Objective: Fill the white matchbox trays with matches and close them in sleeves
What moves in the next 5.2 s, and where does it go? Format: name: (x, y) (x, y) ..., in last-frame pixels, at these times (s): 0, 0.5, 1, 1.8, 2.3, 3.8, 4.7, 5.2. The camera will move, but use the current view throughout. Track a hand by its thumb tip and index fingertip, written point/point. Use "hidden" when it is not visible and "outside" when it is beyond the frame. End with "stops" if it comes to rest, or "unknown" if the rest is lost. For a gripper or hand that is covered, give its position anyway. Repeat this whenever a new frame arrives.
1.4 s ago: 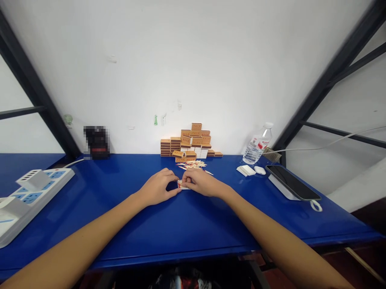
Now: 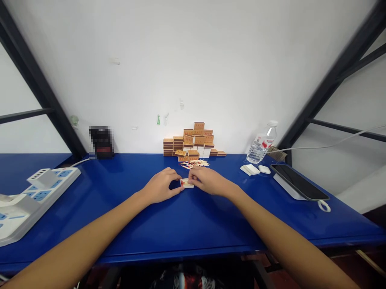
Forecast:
right hand: (190, 182)/(191, 182) (191, 177)/(193, 179) (190, 169)/(192, 170) (190, 176)/(192, 178) (194, 179)/(194, 180) (210, 177)/(211, 177) (203, 167)/(206, 169) (206, 164)/(208, 165)

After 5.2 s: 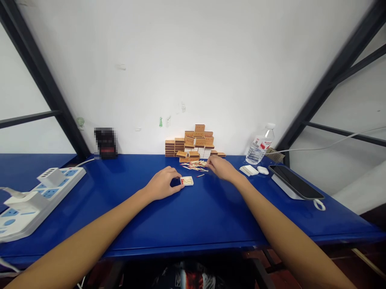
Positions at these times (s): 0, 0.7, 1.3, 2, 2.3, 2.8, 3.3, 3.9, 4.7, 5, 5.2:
right hand: (207, 165)/(208, 166) (191, 180)/(192, 181) (187, 180)/(188, 182) (187, 178)/(190, 181) (188, 179)/(191, 180) (193, 181)/(193, 182) (193, 174)/(194, 177) (189, 176)/(191, 179) (196, 169)/(198, 170) (197, 170)/(198, 171) (199, 170)/(200, 172)

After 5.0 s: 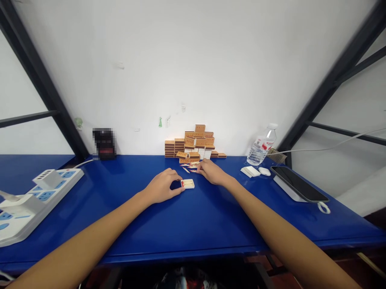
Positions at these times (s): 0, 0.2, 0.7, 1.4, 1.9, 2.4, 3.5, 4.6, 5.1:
right hand: (197, 170)/(198, 172) (199, 171)/(200, 173) (196, 178)/(198, 179) (196, 181)/(198, 184) (195, 177)/(198, 180) (188, 179)/(189, 181) (195, 174)/(197, 176) (189, 181)/(190, 183) (193, 187)/(194, 188)

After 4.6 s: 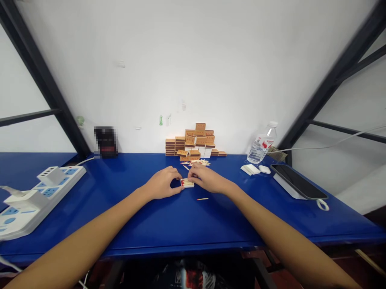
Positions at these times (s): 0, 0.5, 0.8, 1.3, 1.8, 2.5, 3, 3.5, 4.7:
red-tipped match: (203, 199) (203, 199) (201, 200) (196, 175) hidden hidden hidden hidden hidden
right hand: (189, 179)/(190, 181) (193, 184)/(194, 185) (202, 202)/(205, 200) (196, 173)/(198, 176) (197, 175)/(199, 178) (195, 172)/(197, 174) (190, 167)/(192, 169) (193, 168)/(195, 171) (189, 179)/(190, 182)

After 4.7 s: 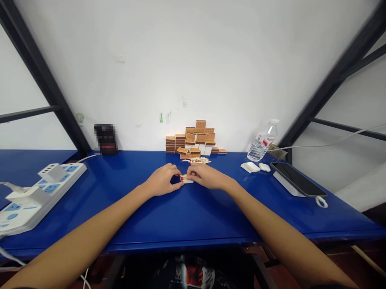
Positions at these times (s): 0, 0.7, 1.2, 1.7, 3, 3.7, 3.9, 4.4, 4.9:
white matchbox tray: (187, 179) (187, 180) (187, 180) (187, 180) (187, 178) (186, 179) (188, 177) (194, 173) (194, 169)
orange matchbox sleeve: hidden hidden hidden hidden (218, 140) (180, 165) (178, 166) (181, 172) (181, 170)
left hand: (183, 183)/(181, 179) (184, 184)/(182, 180) (184, 184)/(182, 180) (184, 184)/(182, 179) (183, 171)/(182, 157) (179, 171)/(179, 164) (177, 171)/(177, 167) (179, 177)/(181, 167) (181, 174)/(182, 167)
right hand: (189, 177)/(190, 179) (189, 175)/(189, 177) (186, 176)/(189, 177) (191, 174)/(192, 176) (220, 141)/(221, 145) (188, 179)/(188, 169) (192, 182)/(192, 175) (199, 178)/(194, 170) (196, 173)/(193, 165)

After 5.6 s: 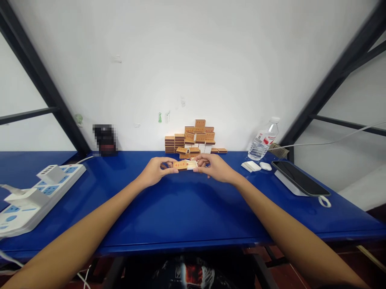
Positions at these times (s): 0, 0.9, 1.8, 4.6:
orange matchbox sleeve: (180, 165) (185, 166) (170, 134) (179, 134)
left hand: (179, 170)/(179, 164) (184, 173)/(182, 163) (170, 136)/(166, 133) (186, 170)/(185, 167)
right hand: (192, 171)/(193, 164) (192, 155)/(185, 161) (199, 151)/(192, 158) (224, 149)/(217, 152)

